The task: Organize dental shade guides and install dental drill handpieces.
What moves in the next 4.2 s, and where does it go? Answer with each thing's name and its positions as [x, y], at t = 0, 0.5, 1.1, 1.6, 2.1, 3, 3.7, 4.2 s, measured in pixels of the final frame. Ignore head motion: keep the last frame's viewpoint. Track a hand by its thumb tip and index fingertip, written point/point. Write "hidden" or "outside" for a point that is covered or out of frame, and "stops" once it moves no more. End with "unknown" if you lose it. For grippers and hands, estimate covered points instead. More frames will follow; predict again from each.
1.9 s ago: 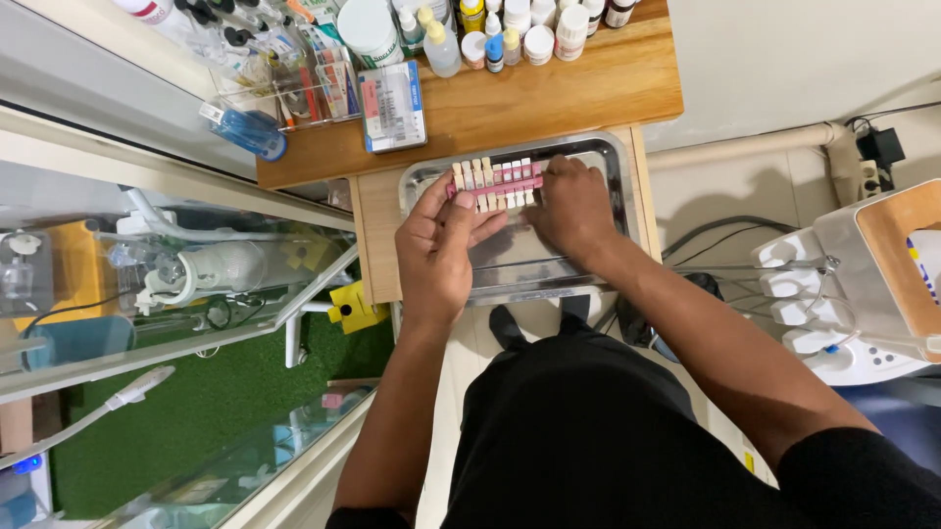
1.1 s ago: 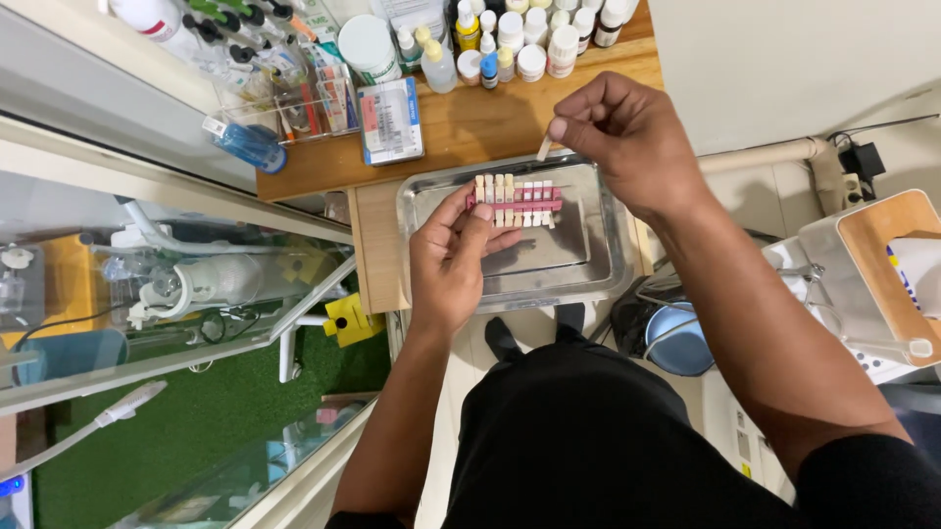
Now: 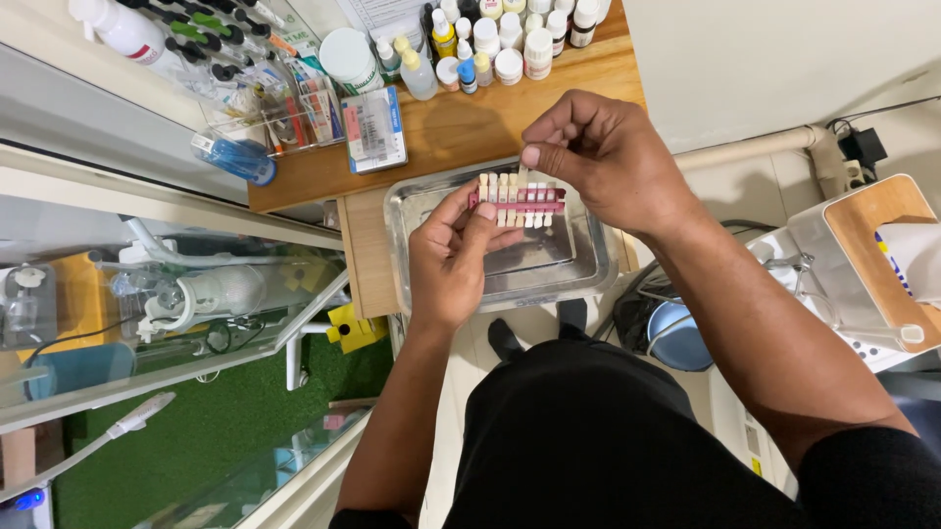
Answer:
pink dental shade guide holder with tabs: [518, 203] [519, 202] [519, 196] [515, 187] [519, 190] [513, 189] [500, 189] [497, 192]
right hand: [528, 152]/[532, 147] [531, 156]/[533, 146] [530, 171]/[530, 165] [557, 215]/[519, 146] [563, 214]/[527, 156] [567, 202]/[538, 146] [555, 219]/[552, 199] [550, 211]/[544, 193]

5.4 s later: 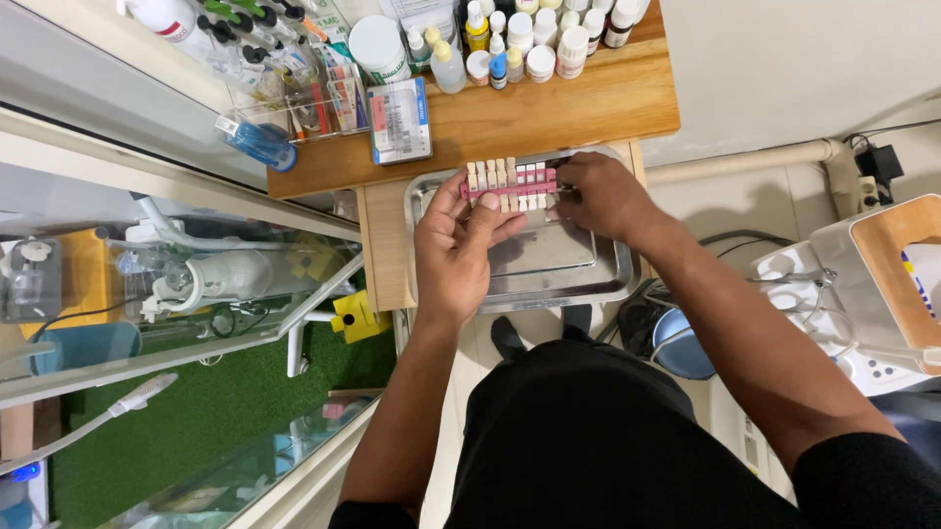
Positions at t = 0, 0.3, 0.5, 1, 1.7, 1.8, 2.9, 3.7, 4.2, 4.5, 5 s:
right hand: [555, 211]/[549, 181] [546, 215]/[545, 181] [543, 215]/[537, 179] [549, 189]/[542, 164] [544, 143]/[546, 138] [541, 148]/[543, 142] [566, 210]/[539, 155] [571, 150]/[553, 141] [550, 184]/[549, 166] [545, 176]/[543, 159] [562, 97]/[567, 89]

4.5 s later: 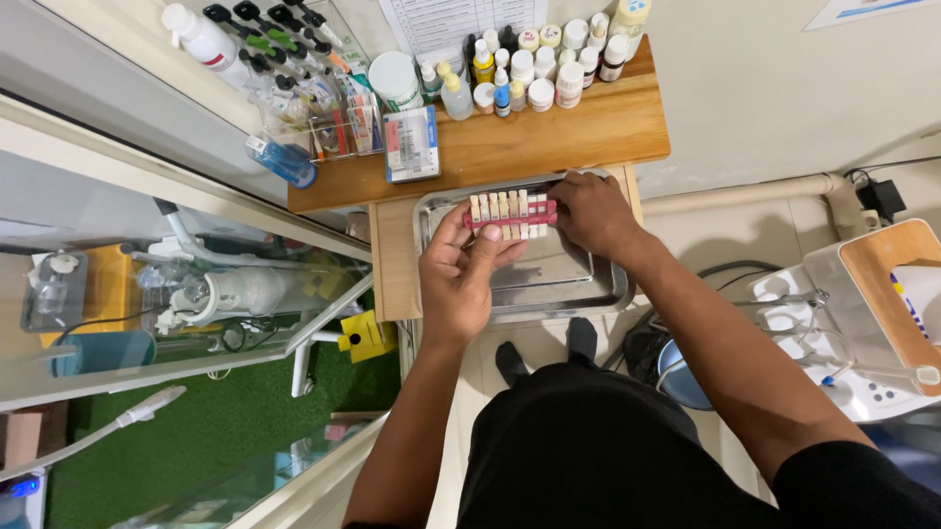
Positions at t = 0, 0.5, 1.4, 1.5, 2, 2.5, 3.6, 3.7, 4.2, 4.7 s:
pink dental shade guide holder with tabs: [510, 217] [510, 215] [513, 211] [514, 211] [528, 215] [533, 212] [540, 209] [542, 206] [540, 208] [523, 234]
tooth shade tab: hidden [559, 159] [535, 194] [536, 194] [549, 201] hidden hidden hidden hidden hidden
left hand: [490, 228]/[490, 199] [491, 224]/[493, 196] [491, 222]/[491, 191] [492, 221]/[491, 190] [505, 225]/[502, 192] [514, 223]/[512, 191] [520, 227]/[512, 213] [509, 224]/[513, 212] [499, 224]/[513, 215] [500, 214]/[505, 198]
right hand: [552, 218]/[550, 203] [570, 142]/[575, 136] [561, 237]/[537, 184] [565, 244]/[537, 180] [572, 229]/[554, 186] [580, 220]/[567, 202] [585, 220]/[572, 203] [590, 215]/[578, 194] [589, 214]/[574, 197] [543, 275]/[548, 259]

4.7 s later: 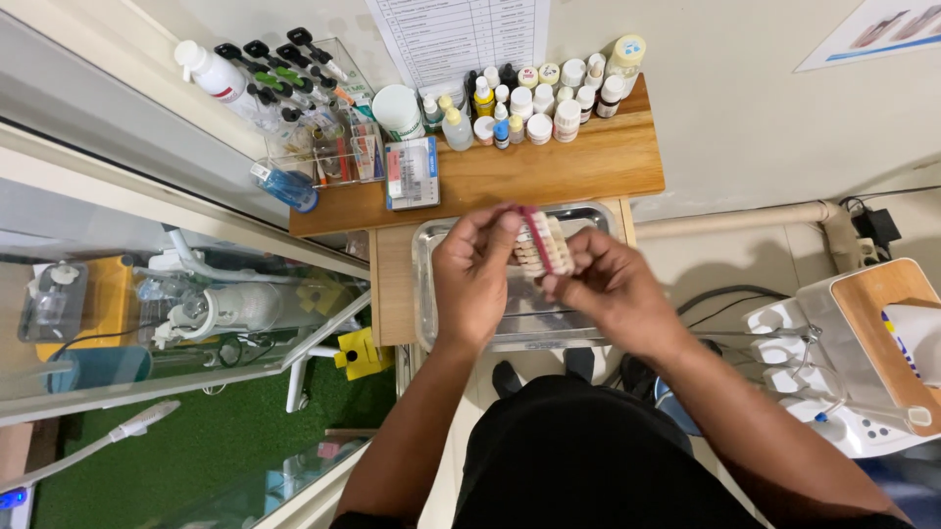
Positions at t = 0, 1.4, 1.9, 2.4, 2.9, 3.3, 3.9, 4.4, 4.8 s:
pink dental shade guide holder with tabs: [540, 242] [259, 407] [310, 300] [327, 289] [230, 315] [230, 315] [230, 315] [230, 315] hidden
empty stainless steel tray: [522, 288] [522, 288] [522, 288] [522, 288] [522, 288] [522, 288] [446, 460] [431, 491] [370, 434]
left hand: [511, 221]/[516, 206] [343, 356]/[344, 353] [378, 278]/[376, 276] [390, 273]/[380, 267] [382, 327]/[367, 314] [381, 312]/[361, 288] [389, 384]/[380, 374] [355, 408]/[339, 400] [296, 415]/[274, 418]
right hand: [550, 285]/[555, 269] [390, 357]/[387, 340] [415, 354]/[416, 348] [431, 355]/[432, 347] [446, 321]/[455, 316] [403, 308]/[402, 280] [594, 400]/[614, 382] [532, 412]/[552, 389] [444, 345]/[454, 322]

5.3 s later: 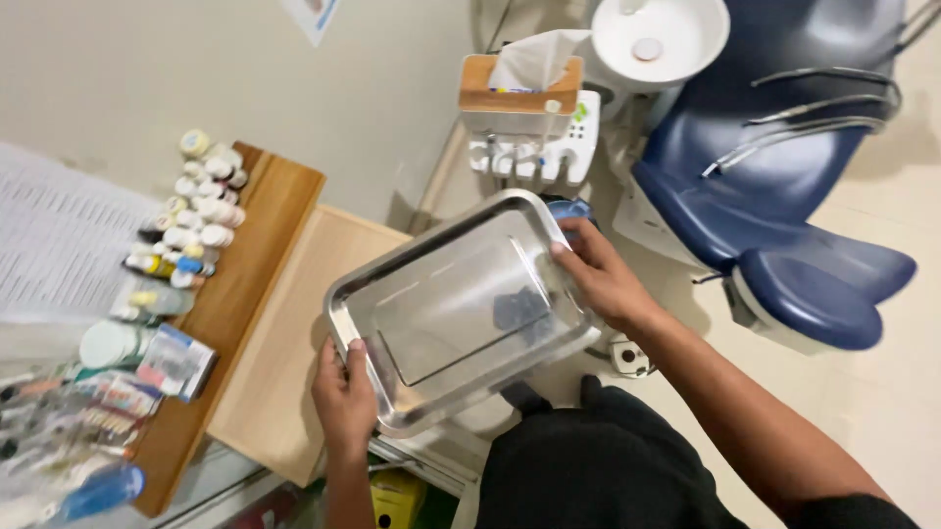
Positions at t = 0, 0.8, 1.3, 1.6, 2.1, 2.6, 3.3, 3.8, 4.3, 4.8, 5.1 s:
empty stainless steel tray: [462, 310] outside outside outside outside outside outside outside outside outside outside
left hand: [356, 344]/[350, 330] [916, 415]/[920, 401] outside outside outside outside outside outside outside outside outside
right hand: [553, 247]/[549, 234] outside outside outside outside outside outside outside outside outside outside

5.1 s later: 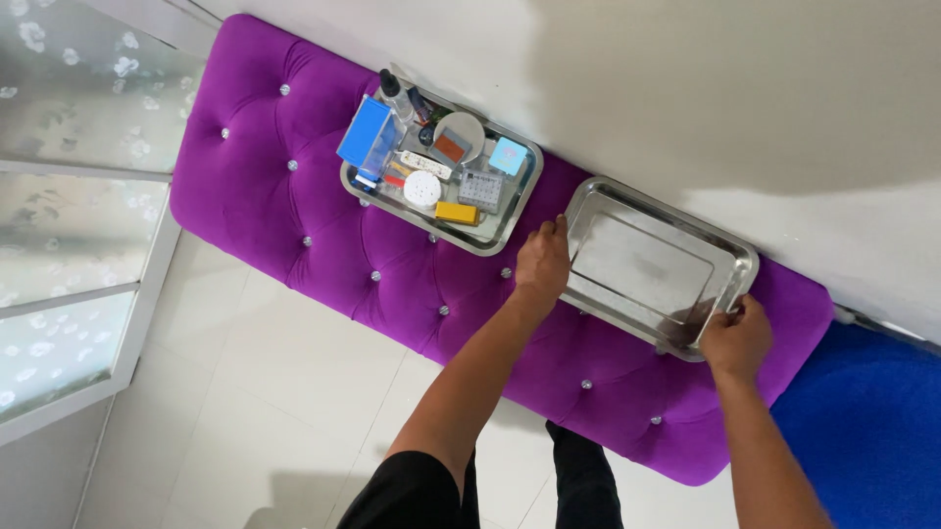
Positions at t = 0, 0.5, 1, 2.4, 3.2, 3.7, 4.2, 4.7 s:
empty stainless steel tray: [654, 269] [653, 300] [653, 300] [653, 300] [653, 300] hidden hidden hidden
steel tray filled with dental supplies: [441, 168] [441, 168] [471, 207] [482, 359] outside outside outside outside
left hand: [554, 243]/[557, 216] [444, 248]/[441, 244] [359, 169]/[371, 178] [362, 434]/[383, 415] outside outside outside outside
right hand: [724, 311]/[737, 299] [645, 271]/[653, 257] [561, 244]/[573, 232] [563, 310]/[558, 290] outside outside outside outside

